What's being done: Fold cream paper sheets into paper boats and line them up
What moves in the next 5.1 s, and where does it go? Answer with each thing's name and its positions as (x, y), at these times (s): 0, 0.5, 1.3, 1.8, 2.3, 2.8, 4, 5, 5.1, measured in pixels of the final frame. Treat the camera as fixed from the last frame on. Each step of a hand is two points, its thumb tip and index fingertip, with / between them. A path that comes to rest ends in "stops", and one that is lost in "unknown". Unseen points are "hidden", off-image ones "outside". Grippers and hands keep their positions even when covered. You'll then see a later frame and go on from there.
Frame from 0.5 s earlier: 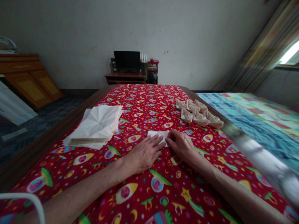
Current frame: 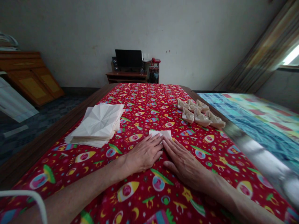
folded cream paper sheet: (161, 136) (160, 138) (160, 138) (160, 138) (163, 137) (168, 130) (161, 138) stops
left hand: (163, 153)/(167, 144) (152, 153)/(158, 144) (156, 153)/(159, 140) (149, 146)/(153, 144) (161, 144)/(163, 126) (161, 131)/(164, 130) (155, 145)/(151, 150) stops
right hand: (165, 163)/(161, 141) (169, 158)/(165, 145) (167, 157)/(165, 139) (172, 154)/(170, 148) (172, 144)/(174, 139) (176, 137)/(174, 138) (170, 148)/(171, 150) (174, 160)/(168, 155) (173, 160)/(169, 155)

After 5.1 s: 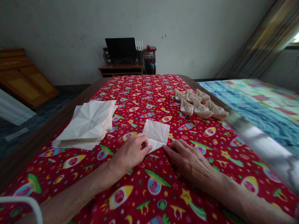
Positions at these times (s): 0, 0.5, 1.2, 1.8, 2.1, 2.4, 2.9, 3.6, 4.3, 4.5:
left hand: (149, 145)/(146, 149) (149, 145)/(146, 149) (148, 145)/(147, 144) (152, 158)/(163, 146) (155, 164)/(161, 148) (146, 166)/(154, 153) (142, 165)/(149, 160) (145, 133)/(146, 135) (145, 151)/(155, 145) (145, 151)/(154, 146)
right hand: (171, 157)/(166, 153) (171, 156)/(166, 152) (171, 154)/(166, 153) (172, 153)/(166, 152) (172, 153)/(167, 152) (172, 153)/(167, 153) (171, 152)/(168, 153) (172, 146)/(167, 140) (163, 163)/(158, 157) (161, 134)/(160, 134)

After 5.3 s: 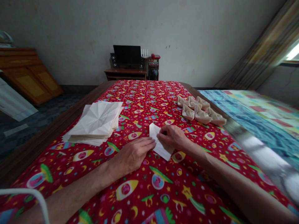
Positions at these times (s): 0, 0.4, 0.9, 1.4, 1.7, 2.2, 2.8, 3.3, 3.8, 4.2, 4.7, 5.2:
folded cream paper sheet: (159, 142) (159, 142) (159, 142) (158, 142) (159, 141) (159, 138) (158, 136) (156, 136) stops
left hand: (148, 149)/(158, 145) (141, 147)/(156, 137) (140, 142)/(153, 135) (137, 152)/(153, 148) (141, 145)/(154, 142) (144, 147)/(158, 142) (146, 152)/(161, 145) (146, 150)/(159, 142) (147, 153)/(161, 146) (147, 153)/(159, 145) (146, 155)/(159, 146) (148, 156)/(159, 148)
right hand: (159, 134)/(161, 137) (159, 134)/(161, 136) (159, 135)/(161, 136) (159, 134)/(160, 135) (159, 134)/(160, 134) (167, 170)/(162, 158) (166, 144)/(164, 149) (161, 138)/(164, 142) (161, 138)/(165, 141) (161, 138)/(165, 141) (160, 138)/(164, 140) (165, 143)/(159, 143)

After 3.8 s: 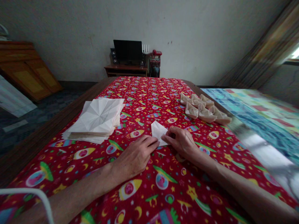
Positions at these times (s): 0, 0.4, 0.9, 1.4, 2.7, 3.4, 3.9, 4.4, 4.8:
folded cream paper sheet: (159, 134) (159, 133) (159, 133) (160, 132) (166, 135) (164, 135) (163, 136) (164, 136) (162, 134)
left hand: (150, 152)/(164, 144) (150, 151)/(163, 143) (149, 154)/(162, 144) (151, 155)/(163, 147) (154, 144)/(164, 138) (157, 146)/(164, 138) (158, 137)/(164, 123) (158, 137)/(163, 126) (155, 131)/(155, 127)
right hand: (164, 137)/(168, 139) (164, 137)/(168, 139) (164, 137)/(167, 139) (169, 142)/(163, 142) (175, 154)/(167, 147) (170, 152)/(169, 150) (175, 143)/(175, 136) (175, 140)/(175, 139) (171, 130)/(171, 130)

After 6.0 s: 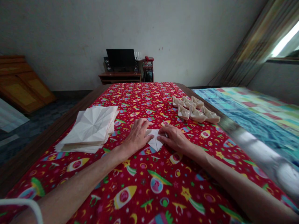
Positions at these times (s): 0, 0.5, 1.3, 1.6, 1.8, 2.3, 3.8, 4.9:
left hand: (153, 136)/(153, 125) (152, 135)/(152, 125) (152, 135)/(153, 127) (152, 137)/(154, 129) (152, 135)/(150, 133) (149, 134)/(148, 135) (159, 152)/(162, 139) (140, 141)/(142, 139)
right hand: (158, 137)/(160, 136) (159, 136)/(160, 131) (161, 136)/(159, 128) (161, 135)/(159, 129) (161, 135)/(161, 130) (165, 133)/(165, 135) (170, 140)/(165, 140) (169, 139)/(169, 143)

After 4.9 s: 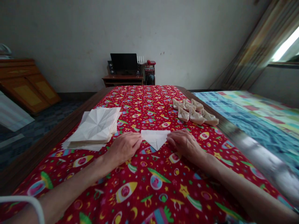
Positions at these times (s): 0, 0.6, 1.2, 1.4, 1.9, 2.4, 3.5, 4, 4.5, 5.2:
folded cream paper sheet: (156, 138) (157, 138) (157, 127) (157, 134) (156, 135) (156, 135) (157, 134) (157, 134) (156, 135) (154, 134)
left hand: (141, 140)/(143, 139) (151, 139)/(150, 130) (147, 126)/(149, 129) (150, 134)/(150, 136) (147, 140)/(145, 143) (145, 135)/(141, 140) (160, 152)/(163, 140) (158, 153)/(161, 140) (146, 154)/(149, 141) (140, 146)/(143, 134)
right hand: (169, 140)/(168, 143) (165, 137)/(164, 124) (169, 127)/(169, 129) (167, 137)/(168, 139) (171, 140)/(170, 143) (169, 135)/(174, 140) (170, 140)/(164, 136) (164, 161)/(161, 140) (171, 158)/(165, 141) (159, 139)/(160, 139)

